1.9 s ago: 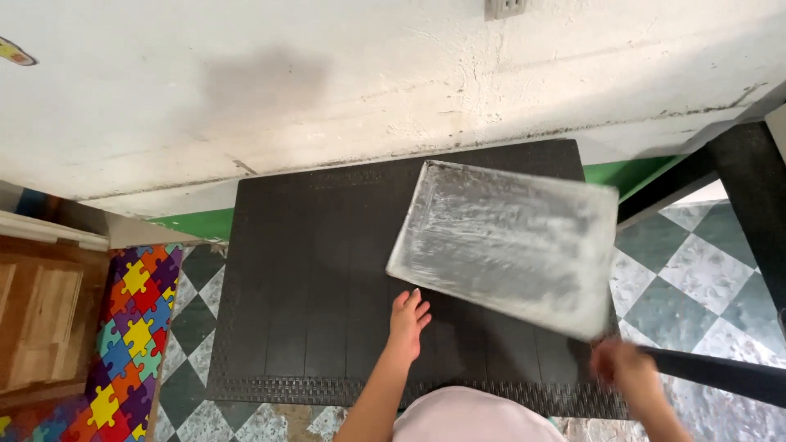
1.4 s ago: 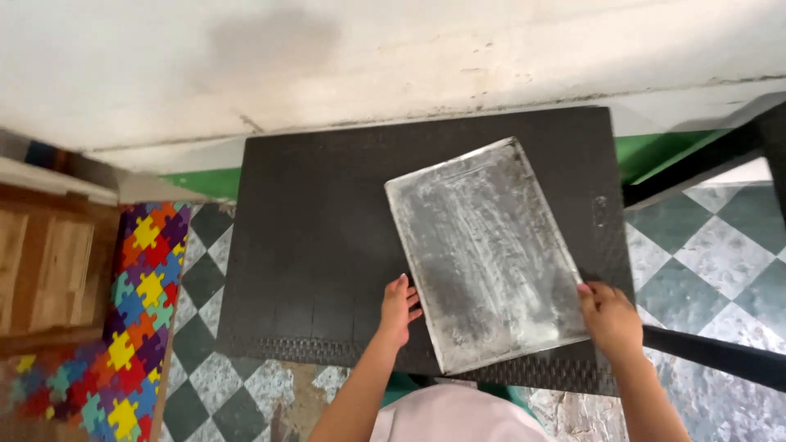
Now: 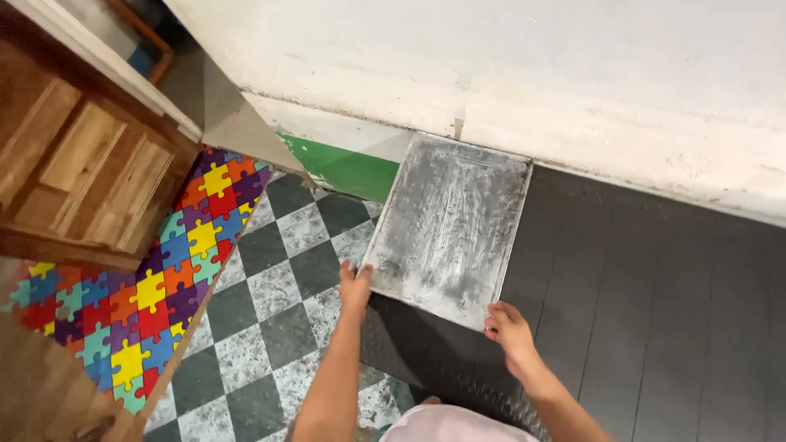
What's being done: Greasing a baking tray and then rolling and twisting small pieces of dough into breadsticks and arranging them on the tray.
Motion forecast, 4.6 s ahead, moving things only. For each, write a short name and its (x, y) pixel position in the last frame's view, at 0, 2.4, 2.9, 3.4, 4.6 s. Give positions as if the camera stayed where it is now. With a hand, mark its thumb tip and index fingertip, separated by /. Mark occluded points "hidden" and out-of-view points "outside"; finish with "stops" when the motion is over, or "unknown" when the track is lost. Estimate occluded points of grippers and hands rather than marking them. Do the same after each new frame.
greased metal baking tray: (450, 228) hidden hidden hidden (465, 253)
left hand: (369, 267)/(349, 262) outside unknown

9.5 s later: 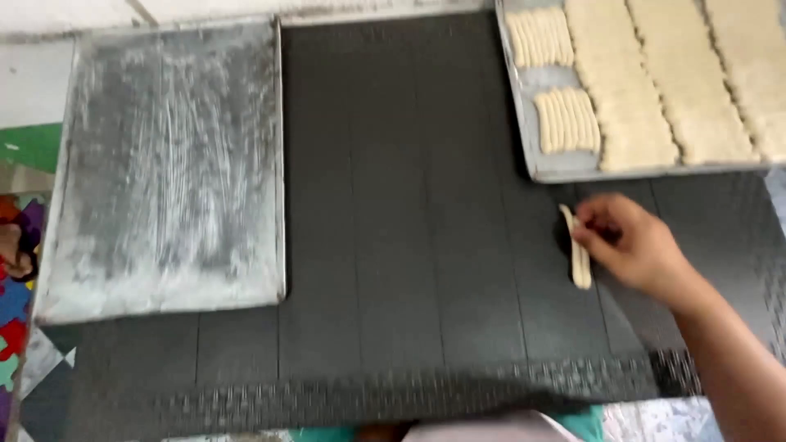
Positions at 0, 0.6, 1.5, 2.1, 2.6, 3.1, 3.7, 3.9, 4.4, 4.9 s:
dough strip: (577, 249) (567, 259) (558, 259) (565, 264) (490, 373) (486, 341) (443, 377) (419, 358) (405, 291) (392, 349)
dough strip: (586, 252) (577, 264) (636, 230) stops
left hand: (470, 391)/(464, 378) outside (420, 397)/(431, 383) (480, 396)/(490, 387) (477, 377)/(483, 384) (378, 389)/(403, 392) (424, 390)/(428, 336) (315, 418)/(297, 433) (340, 336)/(325, 332) (333, 359)/(332, 350)
right hand: (579, 234)/(582, 217) (583, 248)/(590, 243) (577, 246)/(570, 237) (583, 260)/(582, 251) (529, 379)/(499, 379) (595, 320)/(584, 313) (482, 436)/(477, 419) (540, 266)/(520, 268) (504, 263)/(471, 232) (444, 335)/(430, 256)

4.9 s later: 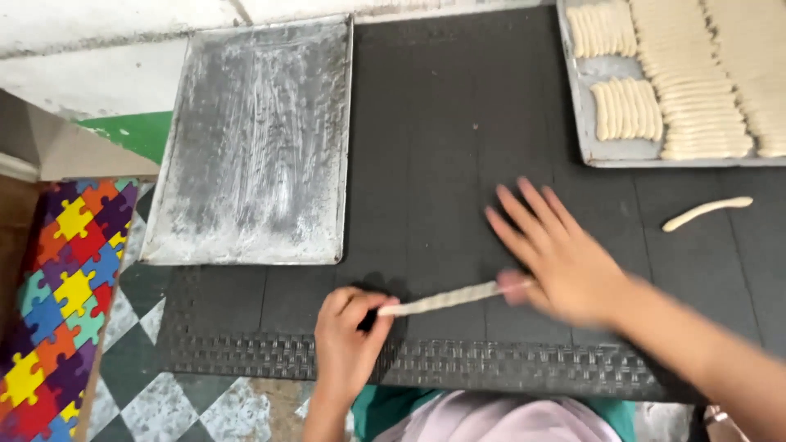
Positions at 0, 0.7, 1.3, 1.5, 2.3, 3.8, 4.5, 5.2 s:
dough strip: (448, 298) (544, 314) (511, 336) (522, 334) (310, 260) (311, 251) stops
dough strip: (706, 209) (706, 209) (706, 209) (706, 209) hidden (539, 303) (492, 254) (447, 261)
left hand: (390, 308)/(390, 300) (404, 304)/(412, 305) (502, 337)/(510, 339) (502, 335)/(505, 343) (286, 261)/(289, 249) (503, 321)/(501, 269) (449, 278)/(479, 252) (363, 288)/(344, 305)
right hand: (499, 292)/(489, 215) (687, 315)/(672, 319) (521, 350)/(524, 321) (521, 338)/(539, 330) (330, 260)/(327, 260) (566, 317)/(554, 292) (576, 258)/(553, 262) (544, 216)/(533, 211)

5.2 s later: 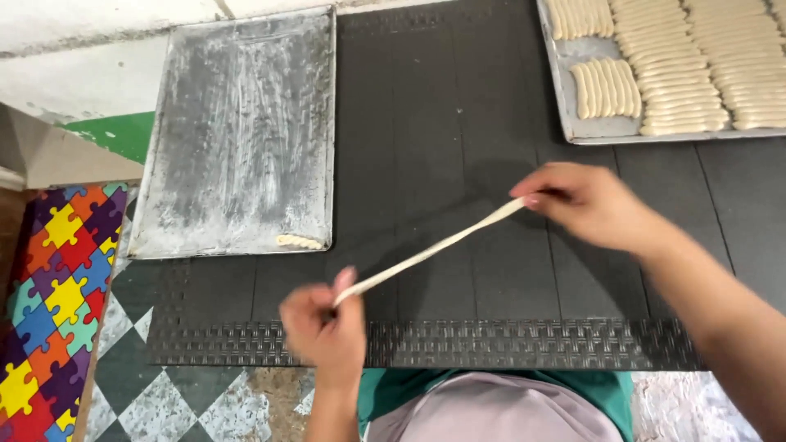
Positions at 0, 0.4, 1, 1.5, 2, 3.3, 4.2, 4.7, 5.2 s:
dough strip: (432, 249) (445, 239) (479, 323) (538, 285) (469, 302) (293, 232) stops
dough strip: hidden hidden hidden hidden hidden hidden hidden (584, 86) (536, 268)
left hand: (349, 278)/(331, 296) (383, 271)/(372, 269) (413, 348)/(412, 339) (387, 278)/(396, 278) (463, 293)/(472, 300) (283, 229)/(281, 227) (253, 303)/(265, 292) (398, 297)/(418, 291) (478, 291)/(480, 312)
right hand: (526, 202)/(515, 198) (549, 218)/(519, 200) (557, 364)/(543, 293) (666, 293)/(655, 310) (486, 307)/(474, 299) (319, 227)/(319, 223) (574, 71)/(566, 65) (600, 99)/(588, 85) (590, 249)/(575, 239)

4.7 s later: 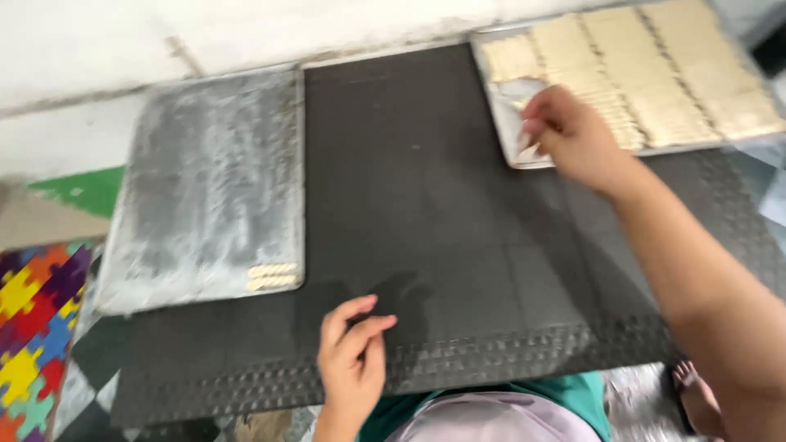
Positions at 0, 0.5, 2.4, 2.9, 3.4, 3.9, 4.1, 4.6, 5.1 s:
dough strip: (522, 120) (498, 284) hidden (541, 357) (467, 319) (456, 327) (456, 323) (327, 289) (268, 259)
left hand: (372, 324)/(391, 316) (449, 311)/(453, 332) unknown
right hand: (537, 130)/(525, 119) (539, 262)/(525, 254) (414, 175)/(409, 159) (576, 387)/(573, 347) (621, 305)/(613, 296) (472, 331)/(459, 323) (458, 327)/(474, 318) (353, 290)/(339, 292) (288, 257)/(291, 251)

